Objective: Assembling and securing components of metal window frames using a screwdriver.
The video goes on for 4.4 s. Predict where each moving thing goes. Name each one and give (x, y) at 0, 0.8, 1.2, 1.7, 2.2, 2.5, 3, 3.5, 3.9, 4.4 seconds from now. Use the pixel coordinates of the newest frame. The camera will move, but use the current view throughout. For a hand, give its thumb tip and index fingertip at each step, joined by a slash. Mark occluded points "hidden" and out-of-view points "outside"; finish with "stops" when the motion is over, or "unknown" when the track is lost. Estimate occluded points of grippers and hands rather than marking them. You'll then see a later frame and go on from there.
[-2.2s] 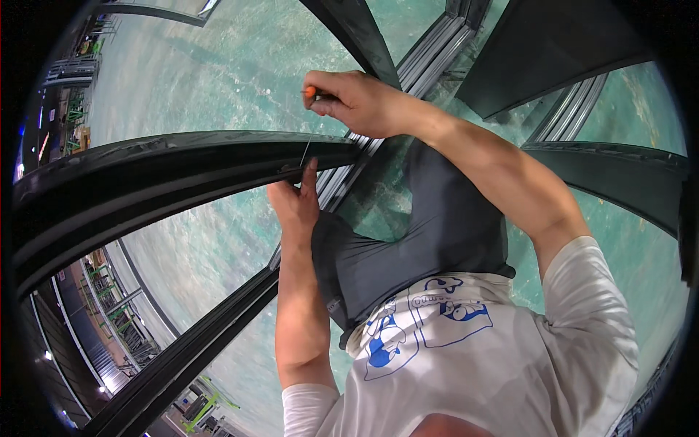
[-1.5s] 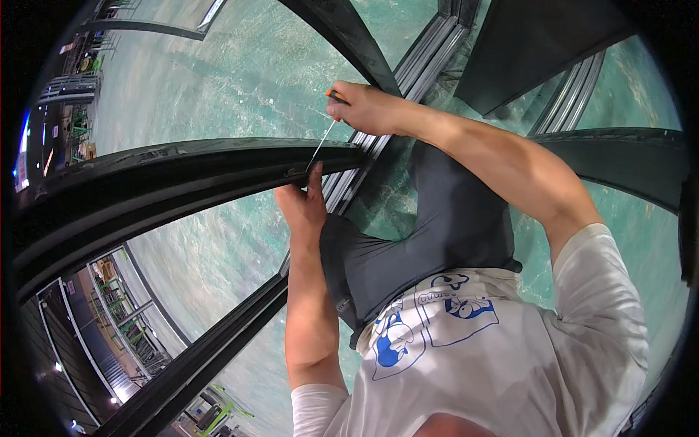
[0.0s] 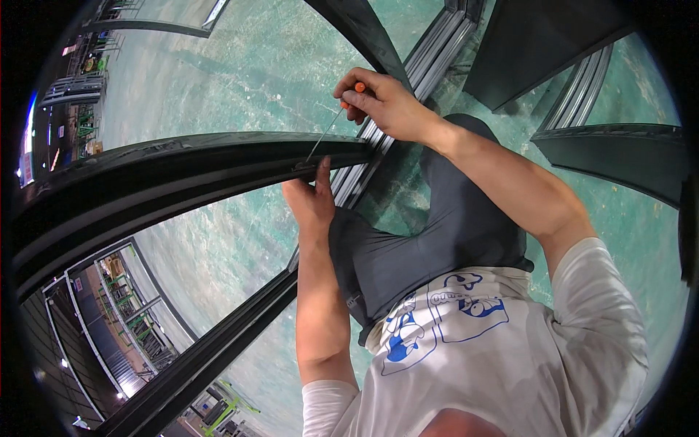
right hand: (342, 99)/(337, 100) (339, 101)/(345, 103) (323, 99)/(330, 93) (332, 98)/(340, 94) (340, 102)/(330, 92) (350, 94)/(329, 87) (356, 98)/(333, 82) (343, 96)/(333, 89) (342, 96)/(335, 90) (344, 96)/(338, 93)

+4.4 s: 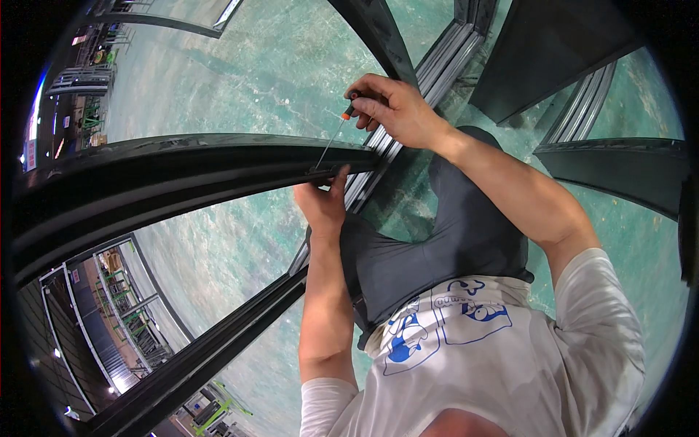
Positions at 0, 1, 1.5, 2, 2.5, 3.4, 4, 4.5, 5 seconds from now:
orange and black T-handle screwdriver: (347, 114) (346, 113) (347, 112) (346, 113) (346, 112) (348, 111) (347, 113) (366, 109) (359, 107)
black sliding window sash with latch: (203, 173) (203, 172) (202, 171) (201, 171) (201, 169) (197, 167) (190, 156) (207, 136) (205, 140)
right hand: (356, 104)/(350, 100) (355, 103)/(350, 98) (355, 102)/(350, 97) (355, 104)/(351, 98) (353, 103)/(349, 97) (366, 117)/(351, 90) (349, 103)/(352, 95) (363, 99)/(367, 89) (356, 99)/(362, 91)

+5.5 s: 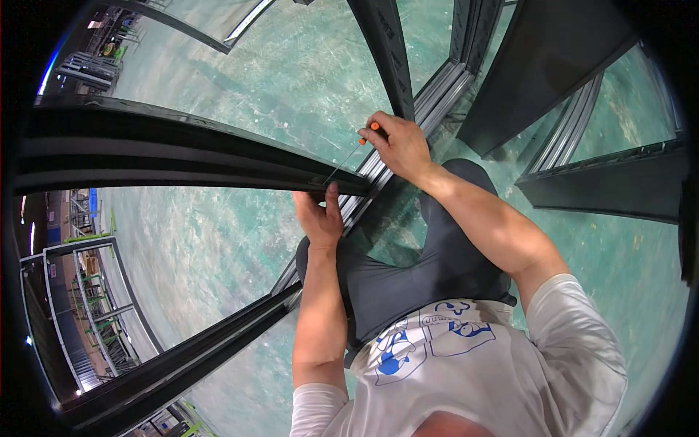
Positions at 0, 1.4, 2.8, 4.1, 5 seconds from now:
orange and black T-handle screwdriver: (364, 139) (377, 148) (403, 117) (406, 137) (364, 182)
black sliding window sash with latch: (210, 154) (215, 144) (368, 86) (225, 82) (308, 90)
black glazed sliding window sash: (388, 52) (388, 52) (412, 47) (386, 22) (242, 164)
left hand: (332, 182)/(317, 173) (334, 180)/(319, 171) (295, 198)/(303, 190) (274, 169)/(284, 148) (283, 158)/(318, 143)
right hand: (363, 132)/(372, 129) (380, 148)/(386, 140) (393, 101)/(394, 110) (393, 112)/(404, 106) (346, 194)/(337, 162)

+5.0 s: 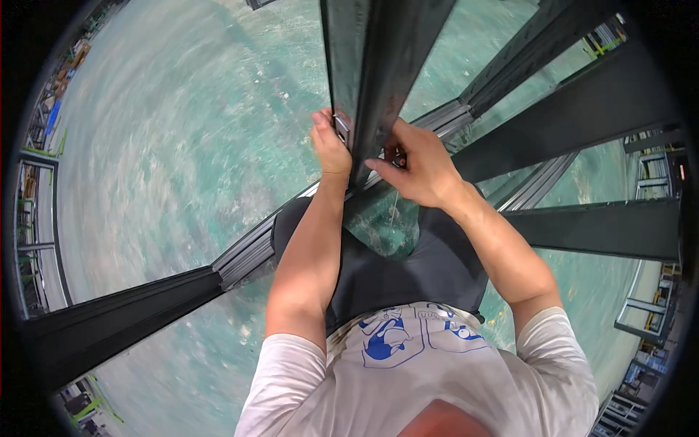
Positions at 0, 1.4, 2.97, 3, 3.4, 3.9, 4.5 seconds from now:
orange and black T-handle screwdriver: (398, 160) (403, 150) (400, 155) (402, 155) (406, 154) (419, 144) (455, 129)
black sliding window sash with latch: (344, 66) (377, 52) (380, 54) (380, 53) (377, 54) (423, 46) (408, 56)
black glazed sliding window sash: (395, 66) (426, 58) (423, 61) (423, 61) (420, 62) (439, 85) (481, 77)
left hand: (308, 112)/(342, 114) (327, 107)/(351, 113) (331, 109)/(346, 124) (331, 109)/(346, 124) (330, 110)/(348, 121) (346, 105)/(358, 108) (346, 114)/(349, 106)
right hand: (374, 165)/(379, 132) (382, 161)/(378, 140) (382, 165)/(394, 147) (383, 164)/(395, 147) (384, 159)/(380, 136) (388, 156)/(390, 143) (434, 127)/(448, 120)

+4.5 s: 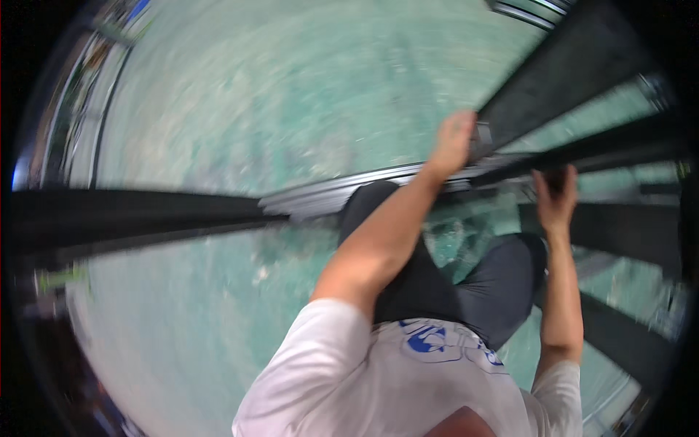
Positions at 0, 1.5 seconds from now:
orange and black T-handle screwdriver: (554, 184) (500, 140)
black sliding window sash with latch: (535, 93) (434, 17)
black glazed sliding window sash: (595, 151) (407, 41)
left hand: (469, 119)/(471, 113) (484, 132)/(479, 106)
right hand: (537, 172)/(552, 172) (488, 128)/(487, 96)

